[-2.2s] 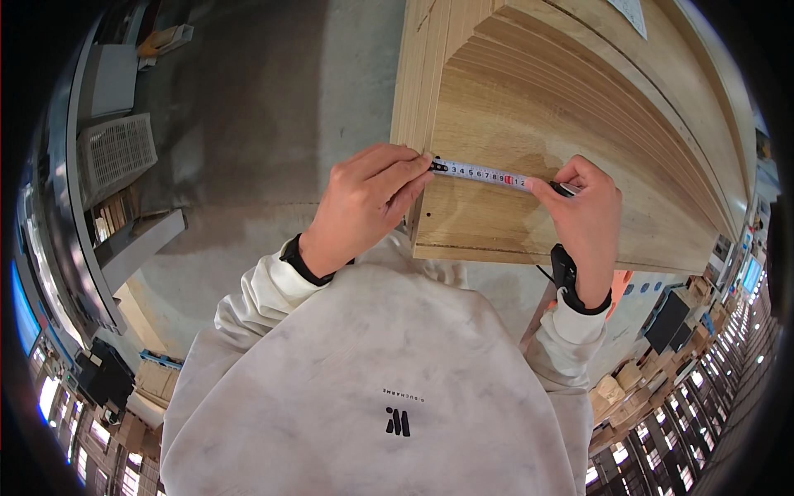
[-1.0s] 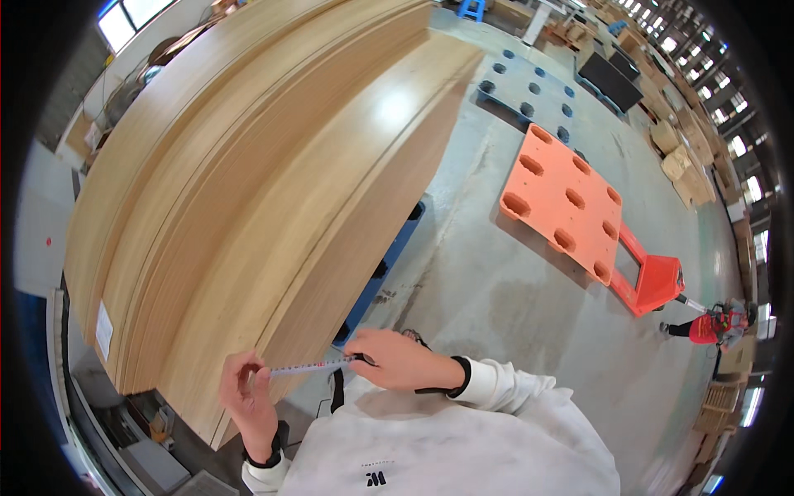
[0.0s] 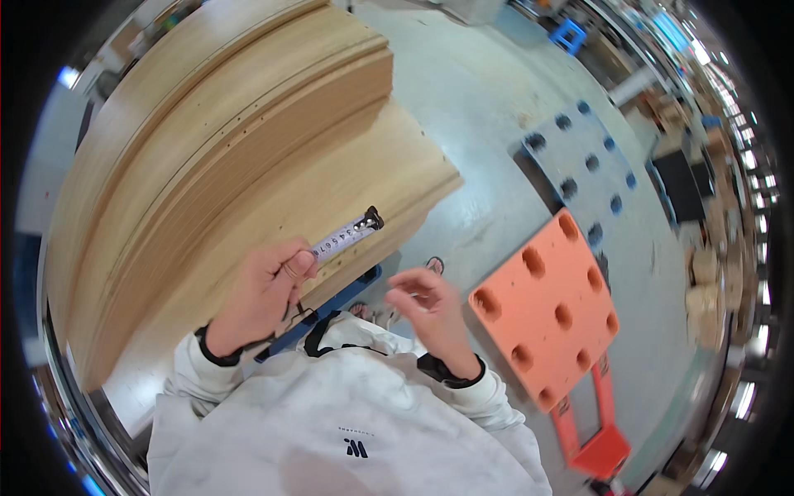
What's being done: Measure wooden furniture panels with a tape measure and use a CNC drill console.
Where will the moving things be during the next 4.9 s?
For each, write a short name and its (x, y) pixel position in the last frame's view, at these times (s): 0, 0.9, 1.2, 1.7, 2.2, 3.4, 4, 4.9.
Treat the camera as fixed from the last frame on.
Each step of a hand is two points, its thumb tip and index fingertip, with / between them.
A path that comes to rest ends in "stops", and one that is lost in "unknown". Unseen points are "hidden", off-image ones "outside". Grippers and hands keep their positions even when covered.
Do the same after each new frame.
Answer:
black tape measure with white blade: (337, 241) (352, 44) (309, 32) (306, 35) (310, 34) (309, 36) (308, 38) (384, 158)
left hand: (304, 246)/(304, 278) (336, 57)/(328, 57) (283, 40)/(278, 40) (280, 49)/(268, 44) (277, 50)/(268, 47) (278, 54)/(270, 49) (281, 55)/(271, 52) (353, 185)/(358, 174)
right hand: (387, 296)/(389, 281) (399, 21)/(395, 14) (354, 18)/(344, 15) (351, 19)/(340, 16) (354, 20)/(346, 17) (355, 21)/(346, 17) (352, 25)/(346, 19) (433, 130)/(427, 126)

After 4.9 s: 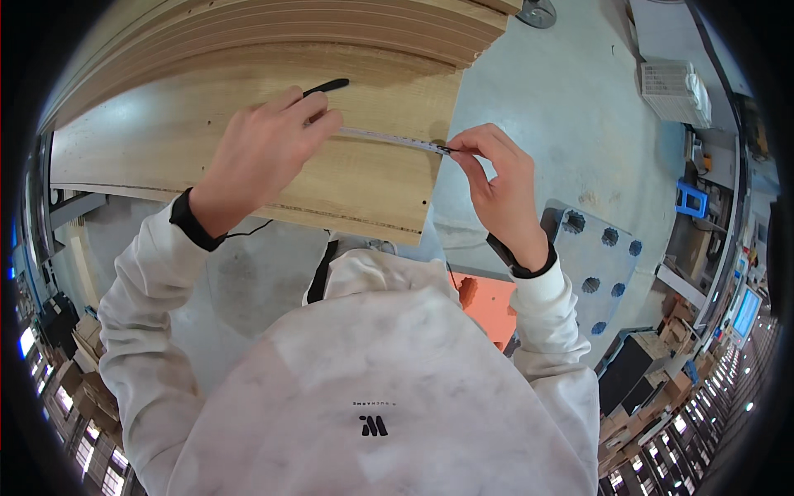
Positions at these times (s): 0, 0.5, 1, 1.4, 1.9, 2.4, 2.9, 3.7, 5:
black tape measure with white blade: (366, 134) (365, 124) (359, 129) (360, 131) (359, 133) (359, 133) (359, 133) (359, 133) (432, 232)
left hand: (306, 135)/(319, 129) (306, 123)/(315, 117) (306, 126)/(309, 124) (309, 128)/(309, 127) (311, 130)/(310, 128) (299, 134)/(316, 127) (297, 134)/(315, 127) (298, 134)/(311, 129) (435, 229)/(440, 223)

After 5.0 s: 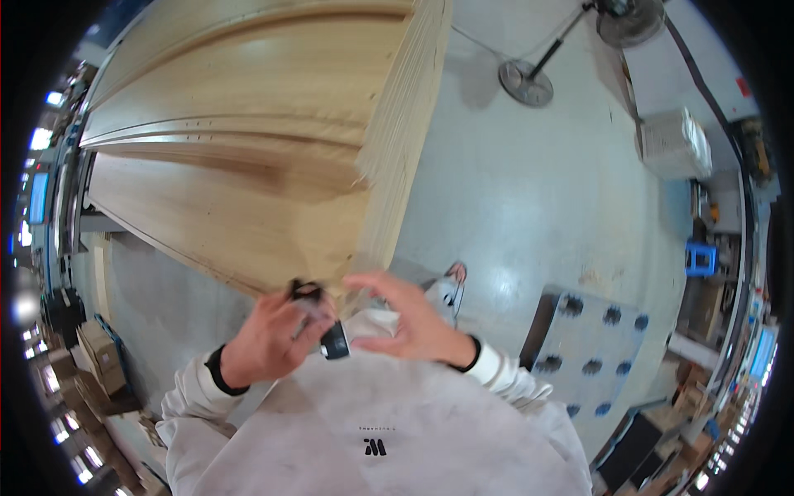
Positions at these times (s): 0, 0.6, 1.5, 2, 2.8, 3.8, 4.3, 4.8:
black tape measure with white blade: (318, 317) (512, 200) (503, 22) outside outside stops
left hand: (323, 316)/(323, 312) (509, 179)/(508, 184) (500, 18)/(494, 17) outside outside stops
right hand: (358, 338)/(349, 277) (514, 236)/(508, 220) (505, 33)/(494, 25) outside outside stops

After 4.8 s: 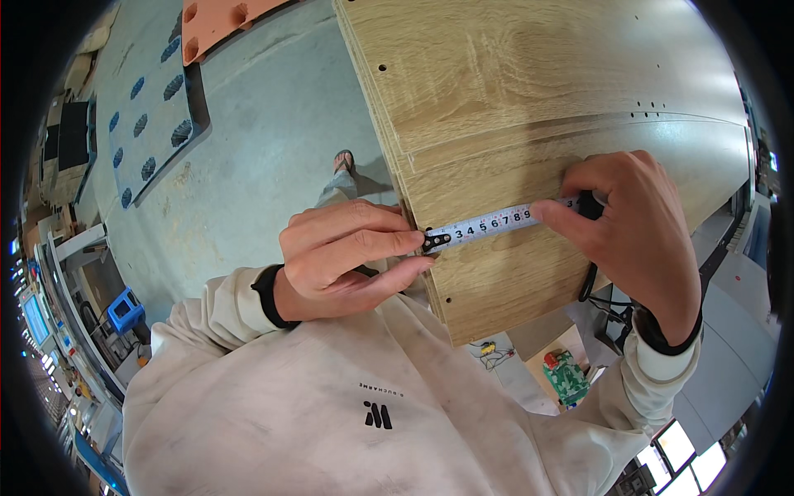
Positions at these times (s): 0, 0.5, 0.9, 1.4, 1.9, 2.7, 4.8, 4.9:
black tape measure with white blade: (516, 217) (516, 216) (517, 218) (518, 219) (517, 223) hidden outside hidden
right hand: (546, 211)/(579, 205) (545, 214)/(578, 208) (543, 217)/(577, 211) (543, 224)/(579, 221) (551, 214)/(577, 211) (548, 208)/(576, 204) outside outside

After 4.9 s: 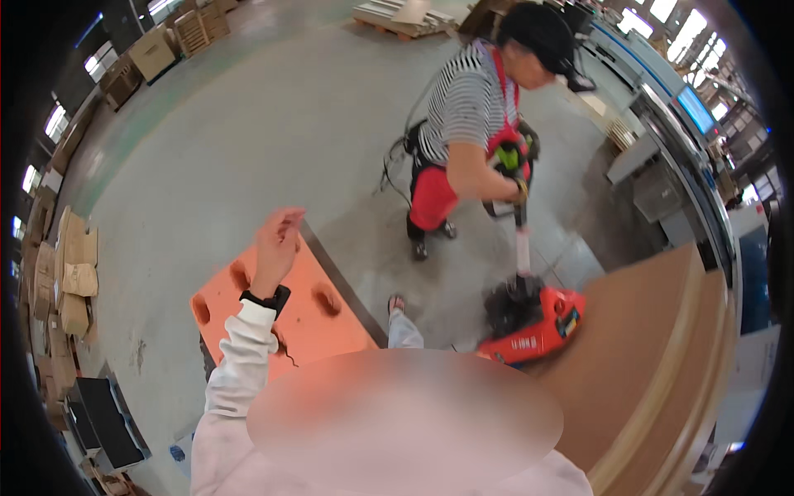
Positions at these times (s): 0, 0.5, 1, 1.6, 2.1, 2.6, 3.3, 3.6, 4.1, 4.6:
black tape measure with white blade: hidden hidden hidden hidden hidden (530, 139) (604, 144) hidden hidden hidden
left hand: (295, 222)/(301, 214) outside (412, 32)/(422, 29) (348, 64)/(346, 67) (481, 63)/(479, 64) (565, 84)/(566, 86) (606, 143)/(604, 150) (629, 167)/(627, 170) (652, 184)/(649, 186) (658, 193)/(655, 196)
right hand: (460, 373)/(463, 362) (449, 294)/(453, 296) (413, 176)/(416, 182) (428, 126)/(430, 131) (445, 97)/(446, 102) (531, 136)/(529, 139) (609, 144)/(604, 146) (633, 165)/(630, 165) (652, 183)/(649, 186) (660, 189)/(657, 193)

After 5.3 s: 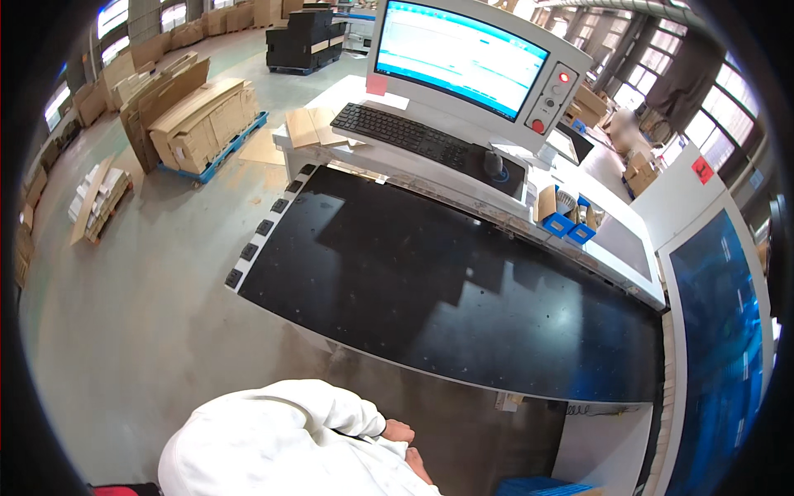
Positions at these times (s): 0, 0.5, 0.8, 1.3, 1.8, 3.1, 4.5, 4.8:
left hand: (400, 450)/(401, 447) (389, 383)/(392, 380) (283, 295)/(278, 281) (264, 283)/(256, 268) stops
right hand: (401, 448)/(399, 452) (453, 358)/(454, 355) (492, 226)/(498, 220) (483, 169)/(492, 157) (493, 166)/(501, 155) stops

